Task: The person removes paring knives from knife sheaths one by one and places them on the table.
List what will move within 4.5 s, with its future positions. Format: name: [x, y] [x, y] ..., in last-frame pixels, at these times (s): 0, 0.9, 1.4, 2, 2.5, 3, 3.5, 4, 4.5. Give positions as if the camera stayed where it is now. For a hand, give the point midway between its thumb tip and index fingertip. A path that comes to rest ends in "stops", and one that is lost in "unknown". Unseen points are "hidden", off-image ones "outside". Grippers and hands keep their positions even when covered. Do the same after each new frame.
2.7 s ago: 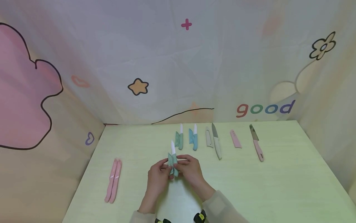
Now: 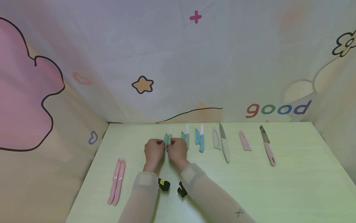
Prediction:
left hand: [165, 140] [165, 139] [165, 139] [161, 142] [153, 150] [142, 158] [135, 163] [138, 163] [135, 162]
right hand: [170, 140] [170, 144] [170, 145] [167, 145] [160, 153] [152, 164] [148, 170] [146, 173] [141, 177]

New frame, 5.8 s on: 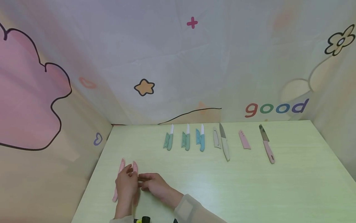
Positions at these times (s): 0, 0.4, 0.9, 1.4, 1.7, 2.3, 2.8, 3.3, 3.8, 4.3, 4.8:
pink paring knife with white blade: [136, 185] [137, 185] [140, 184] [147, 180] [154, 180] [167, 180] [176, 181] [185, 185] [196, 189] [203, 193] [206, 193]
pink knife sheath: [135, 168] [136, 168] [137, 170] [144, 167] [150, 167] [163, 166] [172, 166] [183, 169] [194, 173] [203, 177] [205, 177]
left hand: [137, 164] [136, 166] [138, 166] [146, 163] [152, 162] [165, 163] [173, 161] [183, 163] [194, 167] [202, 170] [204, 171]
right hand: [142, 176] [142, 176] [145, 175] [150, 178] [155, 178] [168, 177] [177, 177] [185, 182] [194, 186] [202, 190] [204, 190]

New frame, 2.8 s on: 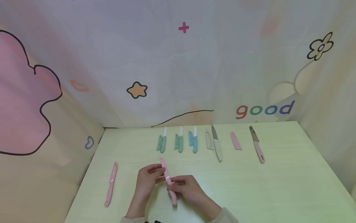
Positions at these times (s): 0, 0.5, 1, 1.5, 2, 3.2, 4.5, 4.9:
pink paring knife with white blade: [169, 183] [179, 186] [189, 190] [196, 194] [199, 194] stops
pink knife sheath: [165, 168] [176, 171] [187, 174] [195, 177] [198, 177] stops
left hand: [166, 163] [176, 165] [187, 168] [195, 171] [197, 172] stops
right hand: [170, 178] [178, 183] [187, 187] [195, 191] [197, 191] [199, 193] stops

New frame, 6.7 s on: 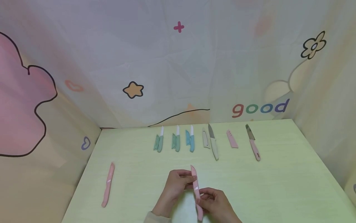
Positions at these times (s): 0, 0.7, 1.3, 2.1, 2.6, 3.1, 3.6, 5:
pink paring knife with white blade: [197, 194] [198, 194] [197, 196] [197, 200] [197, 202] [201, 199] [202, 194] [202, 179]
pink knife sheath: [194, 177] [194, 176] [192, 173] [188, 171] [183, 169] [184, 173] [187, 178] [195, 184]
left hand: [196, 171] [196, 170] [193, 167] [189, 165] [185, 163] [185, 167] [189, 171] [195, 177]
right hand: [196, 192] [197, 192] [197, 195] [196, 199] [197, 201] [200, 196] [202, 190] [201, 176]

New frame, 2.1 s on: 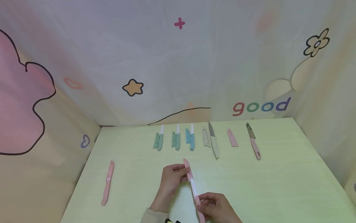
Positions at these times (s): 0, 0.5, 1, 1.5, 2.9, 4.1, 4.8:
pink paring knife with white blade: [197, 199] [197, 200] [201, 198] [202, 193] [202, 178] [201, 175] [200, 172]
pink knife sheath: [188, 170] [183, 167] [184, 172] [187, 177] [195, 183] [195, 179] [195, 176]
left hand: [189, 163] [185, 162] [186, 166] [189, 170] [195, 176] [196, 172] [195, 170]
right hand: [196, 198] [197, 200] [200, 195] [202, 189] [201, 175] [201, 171] [200, 169]

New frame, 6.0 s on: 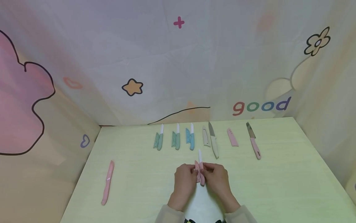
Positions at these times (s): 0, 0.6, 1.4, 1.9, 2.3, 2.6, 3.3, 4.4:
left hand: [197, 165] [196, 164] [196, 164] [193, 164] [188, 165] [181, 168] [163, 175] [119, 169]
right hand: [201, 163] [201, 163] [202, 163] [202, 163] [194, 164] [185, 168] [163, 178] [131, 185]

